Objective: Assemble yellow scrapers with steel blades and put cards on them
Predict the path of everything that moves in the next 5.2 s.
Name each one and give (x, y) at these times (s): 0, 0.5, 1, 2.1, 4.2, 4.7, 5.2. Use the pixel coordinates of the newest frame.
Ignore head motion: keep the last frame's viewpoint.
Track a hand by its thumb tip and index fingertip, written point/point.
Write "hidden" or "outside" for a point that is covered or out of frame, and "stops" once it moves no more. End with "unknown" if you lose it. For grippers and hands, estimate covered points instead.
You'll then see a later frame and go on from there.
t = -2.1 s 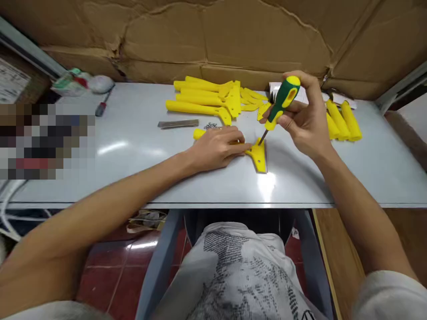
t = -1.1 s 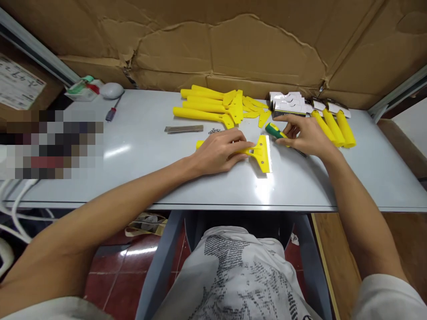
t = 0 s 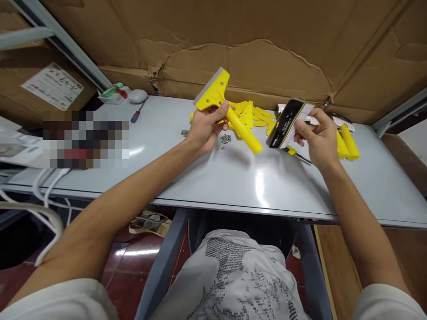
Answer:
yellow scraper with steel blade: (228, 112) (228, 105) (236, 102) (249, 118) (365, 144) (358, 140) (358, 140)
black and white packaging card: (289, 124) (265, 133) (280, 125) (276, 137) (353, 123) stops
left hand: (232, 102)/(229, 109) (224, 97)/(226, 107) (224, 92)/(229, 106) (241, 112)/(237, 125) (231, 115)/(228, 111) (226, 120)/(221, 116) (229, 121)/(222, 113)
right hand: (294, 120)/(301, 120) (272, 136)/(275, 129) (283, 125)/(286, 126) (273, 152)/(276, 129) (350, 132)/(348, 126) (376, 121)/(373, 113) unknown

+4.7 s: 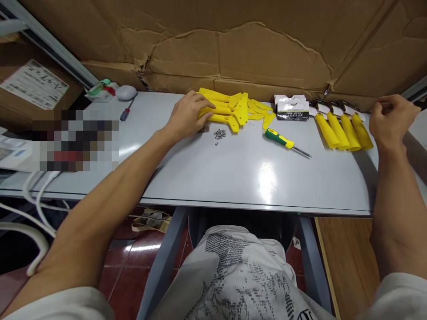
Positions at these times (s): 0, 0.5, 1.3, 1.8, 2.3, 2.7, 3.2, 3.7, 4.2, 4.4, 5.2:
green and yellow screwdriver: (286, 142) (286, 142) (286, 142) (286, 142) (285, 140) (294, 134) (293, 134) (293, 132) (289, 131) stops
yellow scraper handle: (220, 110) (221, 112) (222, 113) (221, 110) (250, 152) (245, 158) stops
steel blade: hidden hidden hidden hidden (191, 128) (191, 128) (195, 129) (193, 120) (247, 134) (249, 136) (263, 137)
left hand: (220, 114)/(214, 110) (222, 115)/(216, 107) (221, 114)/(223, 106) (223, 110)/(224, 105) (246, 148)/(252, 150) (251, 160)/(248, 155) (206, 135)/(198, 129) (209, 124)/(199, 117) (254, 136)/(241, 129) (253, 140)/(247, 134) (259, 158)/(255, 143)

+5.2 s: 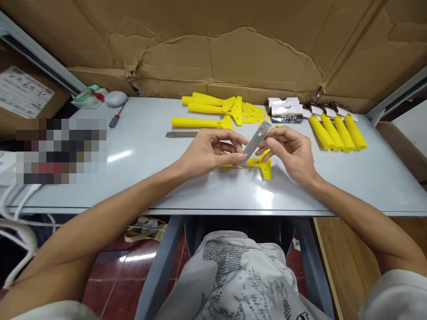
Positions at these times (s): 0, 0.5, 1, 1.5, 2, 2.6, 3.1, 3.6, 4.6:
yellow scraper handle: (240, 163) (240, 163) (240, 163) (241, 162) (238, 157) (235, 151) (235, 150) (233, 154) (225, 160)
steel blade: (256, 142) (260, 152) (261, 153) (281, 150) (269, 154) (267, 150) (266, 147) (263, 153) (262, 161)
left hand: (253, 163)/(249, 147) (254, 170)/(247, 162) (257, 170)/(249, 162) (244, 164)/(249, 151) (244, 160)/(246, 154) (243, 153)/(242, 148) (243, 152)/(240, 147) (240, 156)/(239, 153) (247, 165)/(256, 161)
right hand: (263, 140)/(264, 137) (255, 157)/(262, 156) (262, 148)/(266, 139) (274, 127)/(282, 136) (264, 144)/(265, 135) (260, 148)/(263, 136) (257, 148)/(271, 124) (260, 152)/(266, 151) (259, 157)/(260, 158)

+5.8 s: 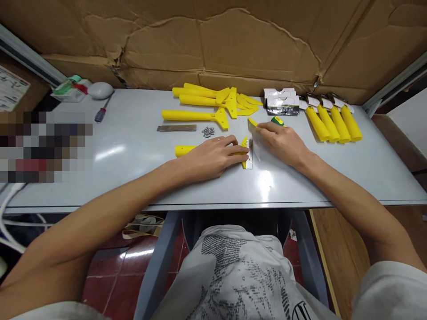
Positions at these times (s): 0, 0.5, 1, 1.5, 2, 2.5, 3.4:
yellow scraper handle: (213, 152) (214, 152) (217, 151) (217, 148) (218, 147) (218, 148) (222, 152)
steel blade: (250, 154) (250, 154) (252, 148) (254, 140) (258, 137) stops
yellow plastic clamp plate: (254, 125) (261, 144) (276, 124) (271, 131) (263, 139) (256, 142) (253, 145)
left hand: (229, 155)/(247, 158) (228, 155)/(246, 158) (231, 153)/(250, 153) (229, 148)/(253, 148) (235, 151)/(252, 153) (238, 153)/(244, 156) (242, 153)/(251, 141)
right hand: (267, 135)/(253, 132) (263, 149)/(255, 134) (268, 131)/(275, 121) (262, 132)/(269, 130) (255, 145)/(265, 137) (250, 151)/(261, 137) (244, 151)/(252, 144)

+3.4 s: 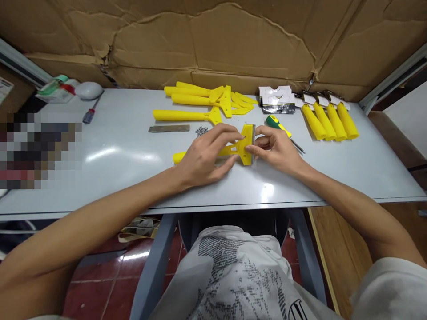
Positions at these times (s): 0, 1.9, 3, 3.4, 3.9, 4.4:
yellow scraper handle: (216, 153) hidden (204, 147) (196, 139) (167, 122) (166, 121)
steel blade: (254, 139) hidden (242, 141) (232, 130) (190, 90) (189, 90)
yellow plastic clamp plate: (246, 145) hidden (234, 142) (224, 131) (184, 95) (183, 95)
small metal screw: hidden (211, 154) (233, 153) (226, 144) (193, 108) (192, 107)
right hand: (238, 151)/(247, 144) (219, 149)/(218, 158) (237, 123)/(239, 140) (238, 120)/(244, 137) (215, 132)/(207, 134) (219, 128)/(210, 134)

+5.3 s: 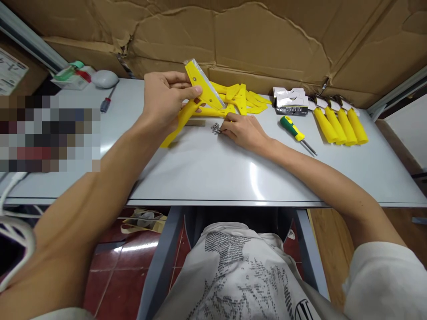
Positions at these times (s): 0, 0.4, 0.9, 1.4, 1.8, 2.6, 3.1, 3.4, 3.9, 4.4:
yellow scraper handle: (185, 116) (186, 115) (186, 115) (220, 158) (221, 157) (220, 141) (222, 147) (220, 146) (220, 144) (223, 148)
steel blade: (209, 84) (209, 85) (209, 85) hidden hidden (252, 132) (256, 137) (253, 138) (253, 136) (256, 139)
yellow plastic clamp plate: (203, 87) (203, 87) (203, 88) (250, 136) (249, 137) (245, 137) (250, 140) stops
small metal screw: (210, 100) (210, 101) (210, 101) (254, 148) hidden hidden hidden (247, 151) (248, 149) hidden
small metal screw: hidden hidden (220, 128) (245, 129) (244, 129) hidden hidden (246, 133) (246, 131) hidden
left hand: (220, 93)/(201, 84) (219, 90)/(199, 84) (220, 93)/(200, 85) (260, 141)/(245, 131) (251, 141)/(246, 133) (246, 139)/(244, 135) (247, 146)/(238, 151) (247, 143)/(235, 153) (249, 142)/(236, 152) (246, 144)/(240, 148)
right hand: (225, 128)/(222, 133) (222, 129)/(218, 131) (226, 124)/(220, 128) (252, 121)/(245, 130) (249, 126)/(245, 130) (238, 136)/(246, 131) (243, 138)/(253, 135) (246, 138)/(256, 135) (245, 142)/(254, 138) (244, 139)/(260, 140)

